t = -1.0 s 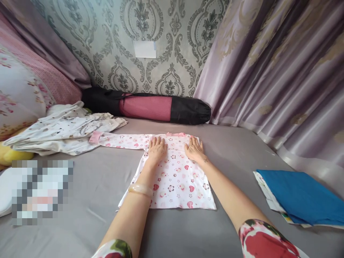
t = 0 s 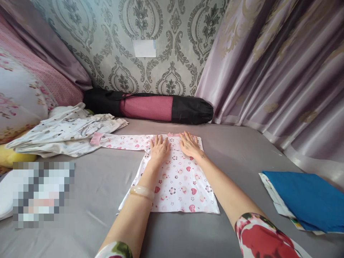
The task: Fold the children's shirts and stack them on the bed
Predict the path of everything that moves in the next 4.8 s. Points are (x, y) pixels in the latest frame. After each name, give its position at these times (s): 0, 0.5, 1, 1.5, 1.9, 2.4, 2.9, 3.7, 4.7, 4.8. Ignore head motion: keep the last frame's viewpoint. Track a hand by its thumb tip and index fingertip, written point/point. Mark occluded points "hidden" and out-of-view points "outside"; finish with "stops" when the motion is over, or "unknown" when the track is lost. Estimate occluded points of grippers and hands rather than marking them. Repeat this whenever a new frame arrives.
right hand: (182, 141)/(182, 134) (175, 141)/(175, 134) (168, 143)/(168, 136) (151, 146)/(152, 139) (151, 145)/(151, 139) (145, 145)/(150, 138) (159, 133)/(159, 130) (178, 138)/(181, 133) (189, 140)/(190, 136) (190, 142)/(192, 138)

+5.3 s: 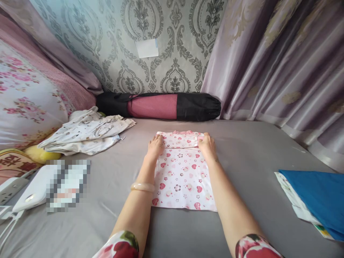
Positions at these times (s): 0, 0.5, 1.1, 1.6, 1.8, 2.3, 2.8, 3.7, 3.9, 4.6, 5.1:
left hand: (162, 143)/(164, 136) (175, 143)/(175, 137) (172, 140)/(169, 134) (172, 140)/(168, 135) (170, 140)/(165, 135) (167, 138)/(162, 134) (171, 138)/(168, 133) (178, 143)/(179, 138) (178, 143)/(179, 138) (174, 184)/(179, 176) (178, 207)/(176, 205)
right hand: (201, 140)/(203, 135) (177, 144)/(174, 137) (184, 141)/(184, 135) (185, 141)/(186, 134) (190, 141)/(195, 135) (197, 138)/(201, 134) (191, 137)/(192, 131) (181, 143)/(180, 137) (181, 143)/(180, 137) (185, 193)/(179, 178) (193, 216)/(183, 207)

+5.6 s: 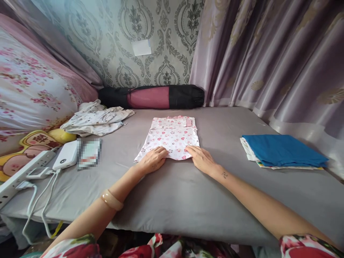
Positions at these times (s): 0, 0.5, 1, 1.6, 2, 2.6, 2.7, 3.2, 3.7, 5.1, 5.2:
left hand: (163, 158)/(167, 156) (139, 156)/(153, 151) (139, 161)/(147, 160) (148, 128)/(148, 130) (152, 121)/(151, 123) (152, 123)/(151, 128) (151, 125)/(150, 131) (151, 140)/(148, 143) (149, 134)/(147, 136) (172, 130)/(170, 126) (172, 130)/(168, 126)
right hand: (194, 154)/(184, 151) (205, 152)/(189, 149) (213, 161)/(196, 161) (198, 129)/(198, 132) (196, 126)/(197, 123) (196, 124)/(199, 126) (198, 125)/(198, 129) (198, 136)/(200, 139) (199, 131)/(201, 132) (176, 129)/(179, 124) (177, 129)/(182, 124)

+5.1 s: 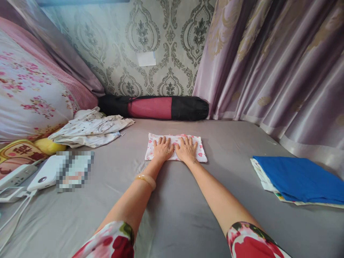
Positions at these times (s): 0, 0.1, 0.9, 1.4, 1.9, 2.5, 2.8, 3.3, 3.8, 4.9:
left hand: (173, 144)/(170, 139) (173, 144)/(169, 139) (168, 144)/(166, 140) (165, 146)/(160, 139) (161, 144)/(159, 139) (166, 144)/(163, 139) (165, 144)/(163, 139) (169, 144)/(167, 142) (173, 144)/(171, 141) (174, 145)/(173, 140)
right hand: (177, 144)/(181, 138) (179, 143)/(184, 137) (184, 145)/(186, 138) (186, 145)/(192, 138) (190, 146)/(193, 139) (187, 145)/(190, 138) (187, 144)/(190, 138) (184, 144)/(186, 139) (182, 144)/(184, 138) (176, 144)/(177, 139)

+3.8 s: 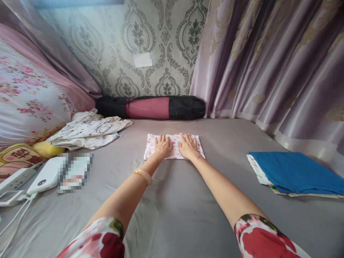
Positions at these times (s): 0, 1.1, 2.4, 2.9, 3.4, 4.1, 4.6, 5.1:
left hand: (171, 144)/(169, 140) (172, 144)/(171, 139) (152, 149)/(150, 141) (152, 149)/(148, 142) (146, 148)/(146, 142) (142, 147)/(145, 142) (140, 149)/(144, 142) (144, 144)/(147, 142)
right hand: (180, 143)/(182, 137) (175, 143)/(175, 138) (162, 143)/(166, 137) (158, 141)/(160, 136) (155, 142)/(157, 137) (147, 141)/(149, 137) (147, 139)/(147, 137) (146, 148)/(147, 141)

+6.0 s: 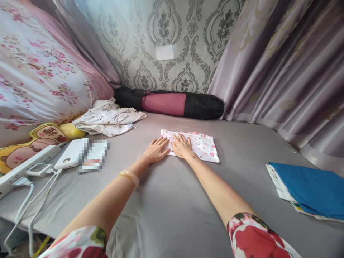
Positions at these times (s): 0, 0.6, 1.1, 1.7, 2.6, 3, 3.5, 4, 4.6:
left hand: (169, 150)/(170, 141) (169, 150)/(170, 141) (169, 150)/(169, 141) (169, 150)/(169, 141) (169, 150)/(170, 141) (169, 150)/(170, 141) (171, 137)/(171, 137) stops
right hand: (172, 141)/(174, 136) (178, 142)/(180, 136) (186, 142)/(187, 136) (193, 143)/(192, 137) (199, 143)/(201, 137) (204, 144)/(207, 139) (206, 139)/(206, 140) (207, 141)/(205, 137) (207, 142)/(205, 137)

